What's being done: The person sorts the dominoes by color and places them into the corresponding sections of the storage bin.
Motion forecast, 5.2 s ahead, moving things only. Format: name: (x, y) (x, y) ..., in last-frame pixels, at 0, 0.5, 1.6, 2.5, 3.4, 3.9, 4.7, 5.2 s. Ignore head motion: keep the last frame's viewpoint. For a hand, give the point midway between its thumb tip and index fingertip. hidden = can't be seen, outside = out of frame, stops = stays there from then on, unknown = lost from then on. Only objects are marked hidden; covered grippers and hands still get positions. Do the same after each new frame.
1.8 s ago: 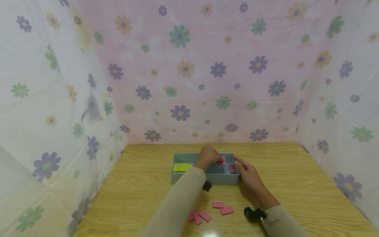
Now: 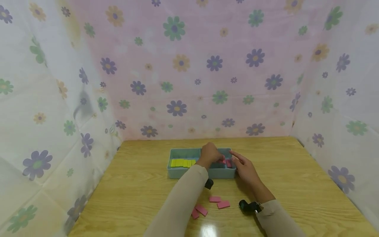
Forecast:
left hand: (227, 160) (226, 159) (227, 150) (231, 154) (222, 162) (220, 184) (221, 199) (221, 201)

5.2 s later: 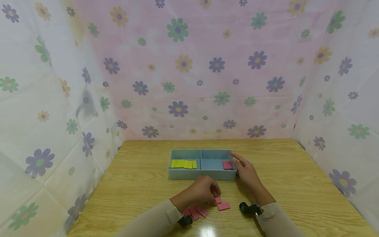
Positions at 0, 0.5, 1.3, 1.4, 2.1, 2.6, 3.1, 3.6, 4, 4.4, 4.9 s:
pink domino: (217, 200) (217, 198) (217, 193) (217, 192) (220, 179) (222, 166) (222, 159) stops
left hand: (222, 202) (223, 199) (223, 191) (223, 189) (225, 176) (226, 164) (226, 158) (225, 154) (224, 155) stops

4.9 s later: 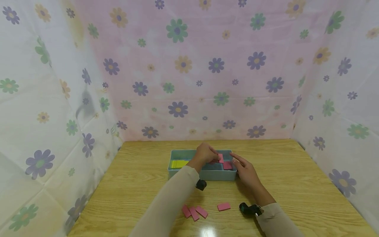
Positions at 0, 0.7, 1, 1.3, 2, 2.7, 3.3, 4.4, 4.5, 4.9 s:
pink domino: (221, 158) (222, 162) (220, 162) (220, 163) stops
left hand: (224, 158) (223, 158) (223, 156) (223, 150) (223, 148) (223, 148) (223, 147) (222, 154) (221, 158) (224, 177)

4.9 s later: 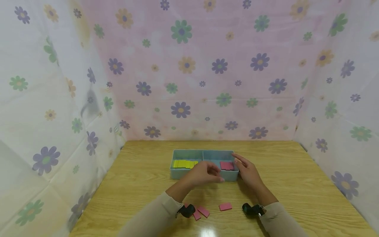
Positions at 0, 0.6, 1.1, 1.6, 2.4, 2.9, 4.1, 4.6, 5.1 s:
pink domino: (226, 207) (226, 207) (226, 207) (227, 207) (226, 206) (226, 206) (225, 191) (223, 175) (222, 161)
left hand: (226, 177) (229, 193) (233, 202) (232, 207) (232, 208) (232, 207) (231, 189) (228, 174) (227, 160)

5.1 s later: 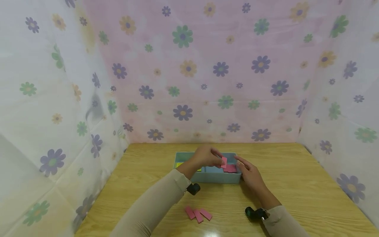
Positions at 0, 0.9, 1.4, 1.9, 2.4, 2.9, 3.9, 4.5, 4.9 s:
left hand: (229, 162) (223, 156) (222, 158) (221, 161) (221, 162) (221, 163) (224, 158) (229, 150) (228, 151)

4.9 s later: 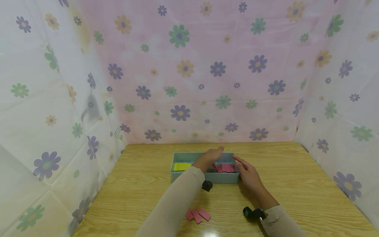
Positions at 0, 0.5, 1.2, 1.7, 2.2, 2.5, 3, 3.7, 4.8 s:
left hand: (226, 151) (226, 151) (225, 152) (221, 149) (214, 150) (214, 162) (212, 186) (210, 207) (210, 210)

